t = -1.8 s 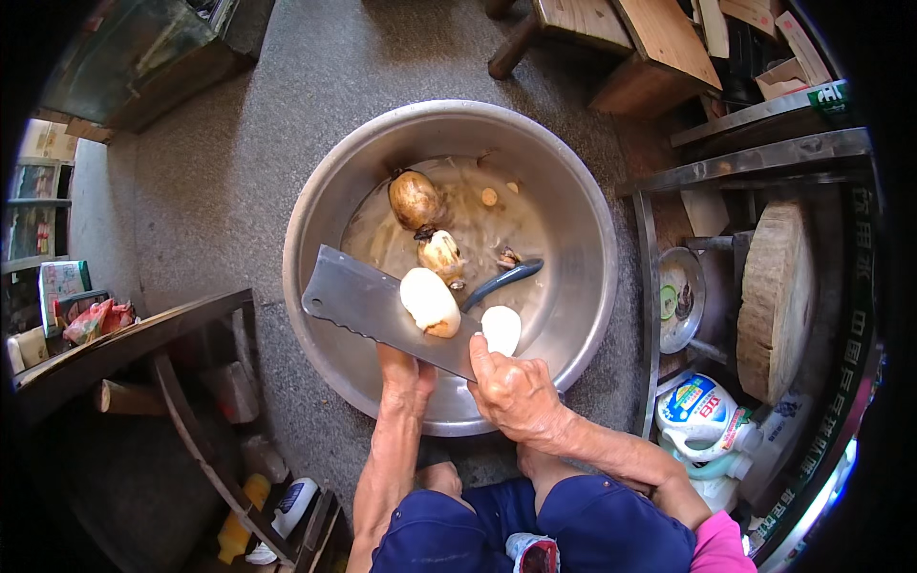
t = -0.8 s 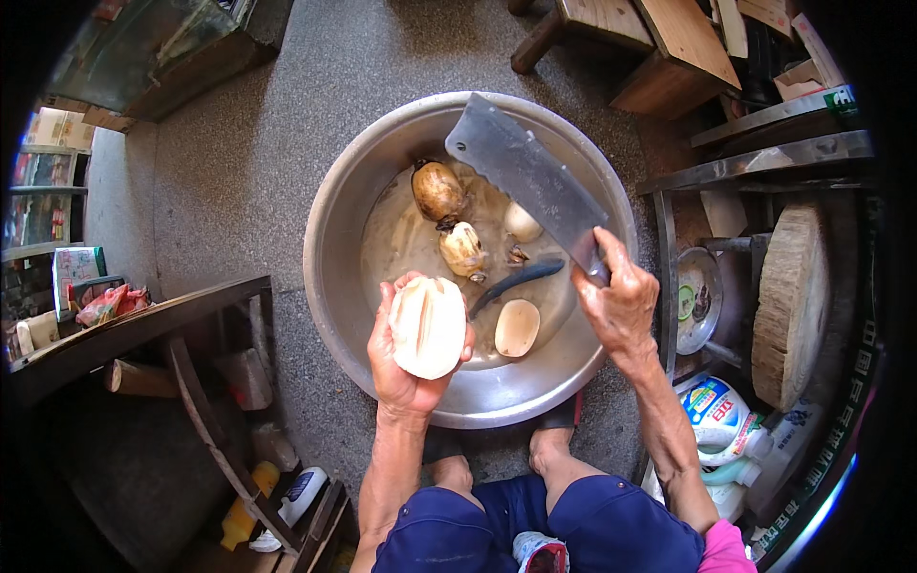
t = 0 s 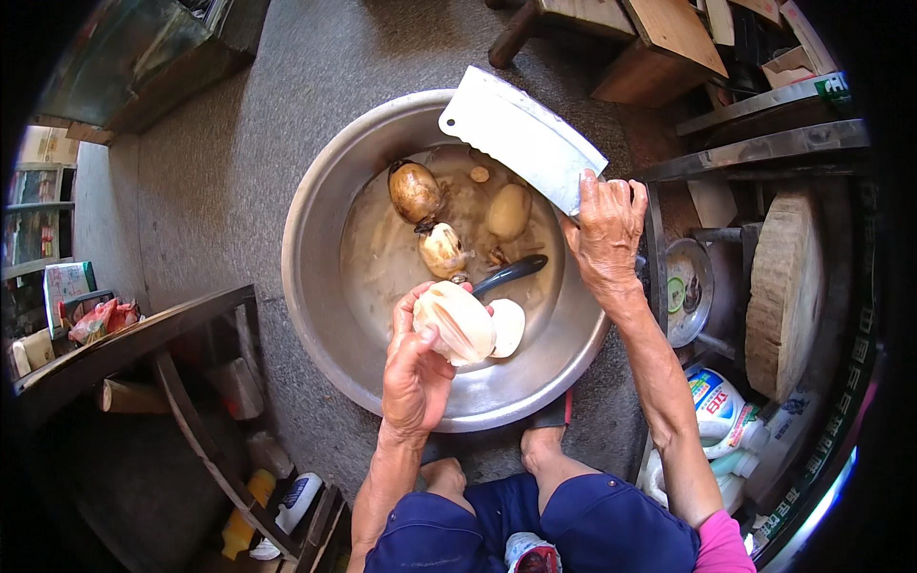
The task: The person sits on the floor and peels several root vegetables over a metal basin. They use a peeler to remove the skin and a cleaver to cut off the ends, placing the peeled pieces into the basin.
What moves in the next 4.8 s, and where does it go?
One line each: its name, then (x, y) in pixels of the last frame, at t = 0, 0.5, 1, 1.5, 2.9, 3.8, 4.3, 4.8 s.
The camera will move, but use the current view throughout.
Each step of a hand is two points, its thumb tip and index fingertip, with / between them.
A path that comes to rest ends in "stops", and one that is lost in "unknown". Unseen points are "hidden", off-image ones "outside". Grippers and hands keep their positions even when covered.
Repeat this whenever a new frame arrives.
peeled lotus root half: (454, 322) (443, 318) (430, 336) (442, 351) (474, 391) (473, 397) (466, 383) (467, 389)
left hand: (409, 314)/(433, 281) (397, 316)/(418, 293) (387, 339)/(396, 311) (379, 333)/(422, 311) (440, 395)/(467, 348) (468, 407)/(468, 359) (463, 398)/(462, 353) (471, 406)/(469, 371)
right hand: (573, 214)/(588, 171) (446, 416)/(487, 414) (418, 452)/(444, 432) (458, 464)/(493, 457) (524, 404)/(507, 379) (529, 379)/(512, 356) (527, 393)/(515, 372) (489, 399)/(494, 382)

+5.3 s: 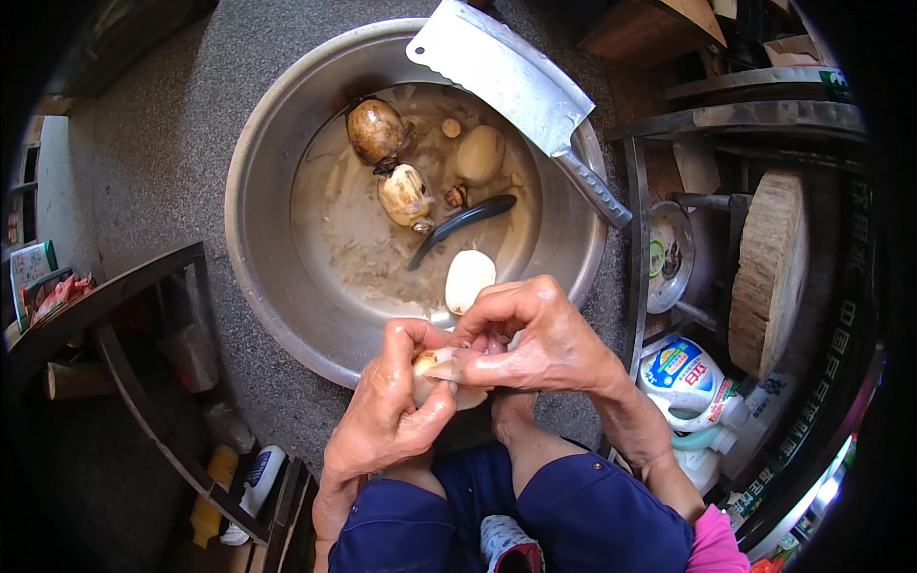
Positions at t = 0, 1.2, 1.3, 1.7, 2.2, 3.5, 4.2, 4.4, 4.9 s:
peeled lotus root half: (444, 377) (436, 382) (436, 382) (421, 370) (387, 364) (419, 371) (422, 373) (417, 374) (418, 361)
left hand: (446, 386)/(431, 338) (389, 317)/(445, 321) (383, 314)/(445, 321) (376, 314)/(418, 314) (316, 323)/(371, 308) (436, 462)/(415, 322) (424, 337)/(420, 320) (403, 327)/(418, 314) (439, 353)/(437, 322)
right hand: (468, 358)/(462, 344) (475, 345)/(465, 338) (486, 330)/(473, 318) (447, 384)/(429, 352) (421, 391)/(388, 339) (461, 346)/(453, 330) (443, 349)/(450, 333) (455, 331)/(456, 332) (445, 359)/(455, 351)

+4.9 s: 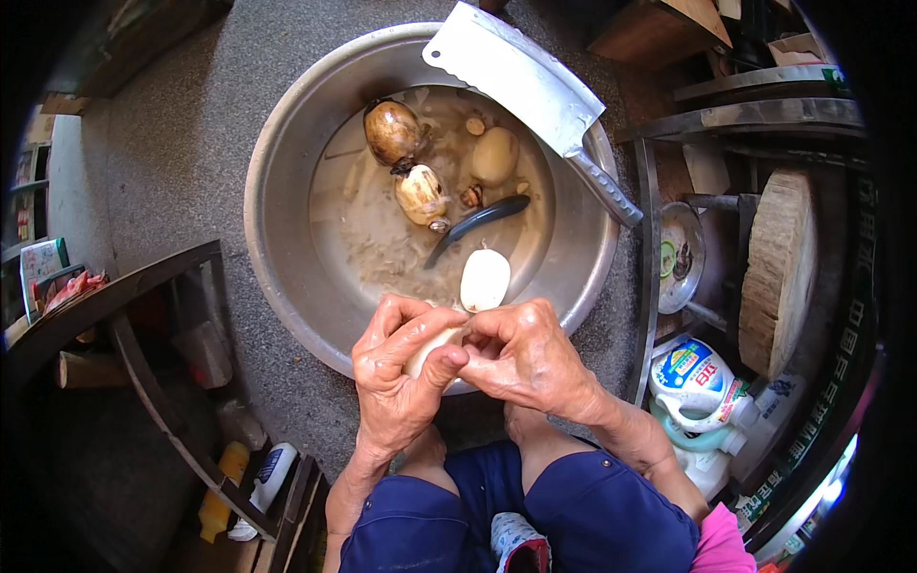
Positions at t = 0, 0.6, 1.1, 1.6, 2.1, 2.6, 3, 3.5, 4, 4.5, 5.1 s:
peeled lotus root half: (436, 354) (426, 357) (414, 338) (403, 339) (384, 308) (437, 337) (444, 329) (429, 338) (414, 366) (403, 361) (431, 356)
left hand: (458, 344)/(455, 315) (323, 303)/(439, 308) (311, 296)/(419, 289) (303, 305)/(391, 289) (310, 314)/(343, 283) (367, 282)/(442, 286) (467, 356)/(424, 279) (430, 353)/(424, 282) (421, 374)/(420, 316) (387, 359)/(395, 296) (454, 339)/(446, 316)
right hand: (462, 352)/(472, 345) (453, 348)/(464, 355) (445, 394)/(426, 366) (433, 397)/(407, 380) (415, 437)/(388, 367) (477, 354)/(480, 319) (472, 307)/(468, 289) (493, 335)/(477, 308) (444, 376)/(425, 333) (472, 346)/(473, 345) (455, 353)/(472, 337)

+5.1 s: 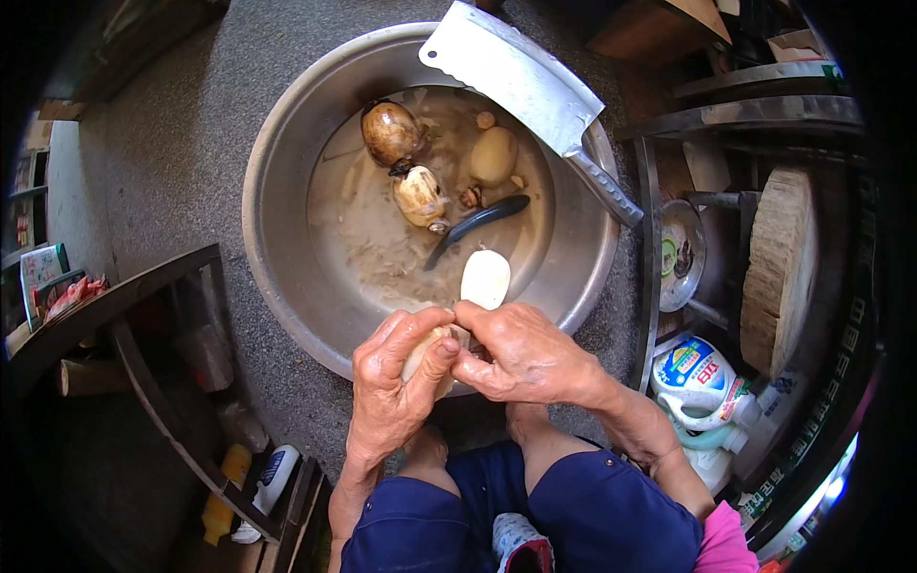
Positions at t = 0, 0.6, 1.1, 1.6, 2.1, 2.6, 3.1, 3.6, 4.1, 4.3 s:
peeled lotus root half: (431, 360) (400, 361) (364, 367) (386, 374) (426, 367) (446, 375) (435, 367) (418, 377) (402, 350) (403, 358)
left hand: (454, 342)/(447, 318) (354, 301)/(417, 312) (354, 301)/(397, 330) (345, 307)/(404, 325) (378, 322)/(402, 323) (440, 343)/(426, 343) (394, 324)/(409, 330) (338, 327)/(400, 328) (374, 377)/(381, 317) (387, 380)/(388, 325)
right hand: (455, 355)/(473, 339) (457, 318)/(468, 343) (476, 301)/(480, 329) (480, 321)/(466, 321) (453, 343)/(455, 333) (464, 357)/(472, 345) (445, 330)/(466, 335) (491, 311)/(481, 267) (430, 384)/(417, 331) (428, 369)/(423, 344)

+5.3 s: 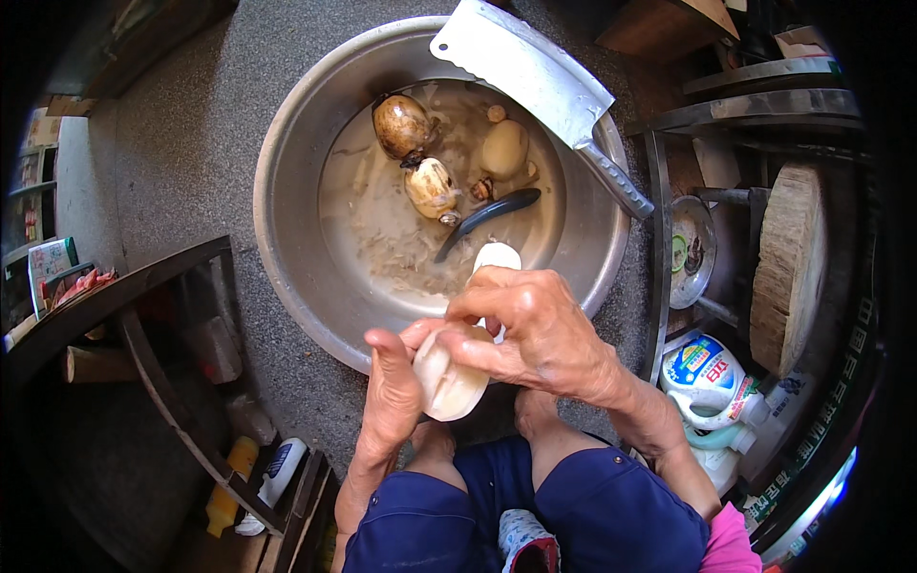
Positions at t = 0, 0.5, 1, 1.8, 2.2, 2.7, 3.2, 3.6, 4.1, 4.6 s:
peeled lotus root half: (450, 372) (455, 370) (414, 311) (426, 324) (429, 338) (426, 331) (434, 331) (432, 335) (427, 350) (431, 339)
left hand: (364, 336)/(461, 330) (404, 306)/(462, 331) (378, 302)/(403, 287) (447, 339)/(394, 301) (441, 364)/(398, 318) (444, 351)/(405, 314) (447, 349)/(424, 308) (444, 352)/(422, 296) (405, 371)/(415, 284) (400, 347)/(413, 273)
right hand: (456, 343)/(466, 324) (489, 309)/(497, 304) (496, 279)/(499, 283) (471, 322)/(474, 318) (477, 326)/(477, 305) (480, 342)/(474, 310) (468, 361)/(450, 339) (465, 363)/(460, 328) (445, 397)/(445, 305) (457, 386)/(446, 304)

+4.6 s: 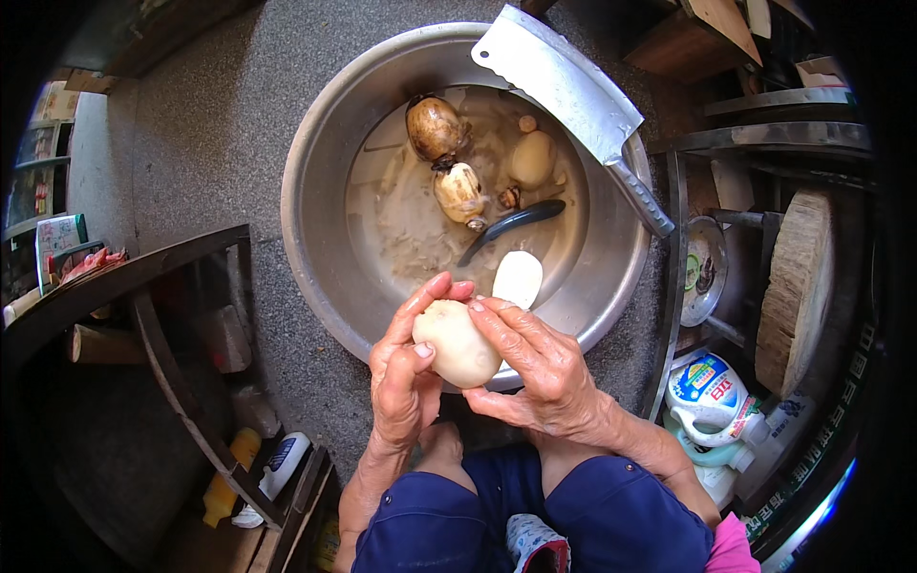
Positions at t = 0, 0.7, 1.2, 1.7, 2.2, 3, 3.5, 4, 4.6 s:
peeled lotus root half: (457, 342) (454, 343) (459, 334) (443, 341) (450, 343) (450, 340) (444, 318) (444, 280) hidden
peeled lotus root half: (532, 159) (532, 159) (532, 159) (532, 159) (532, 159) (532, 159) (532, 159) (504, 174) (458, 261)
left hand: (428, 349)/(442, 276) (413, 335)/(434, 276) (417, 340)/(438, 270) (389, 343)/(423, 285) (452, 375)/(439, 294) (455, 367)/(443, 295) (453, 306)/(447, 281) (450, 275)/(434, 252) (489, 299)/(418, 229)
right hand: (478, 390)/(476, 309) (482, 381)/(485, 312) (494, 360)/(486, 316) (487, 353)/(484, 328) (480, 352)/(482, 321) (483, 342)/(477, 322) (512, 201)/(532, 158) (497, 196)/(526, 158) (502, 301)/(492, 279)

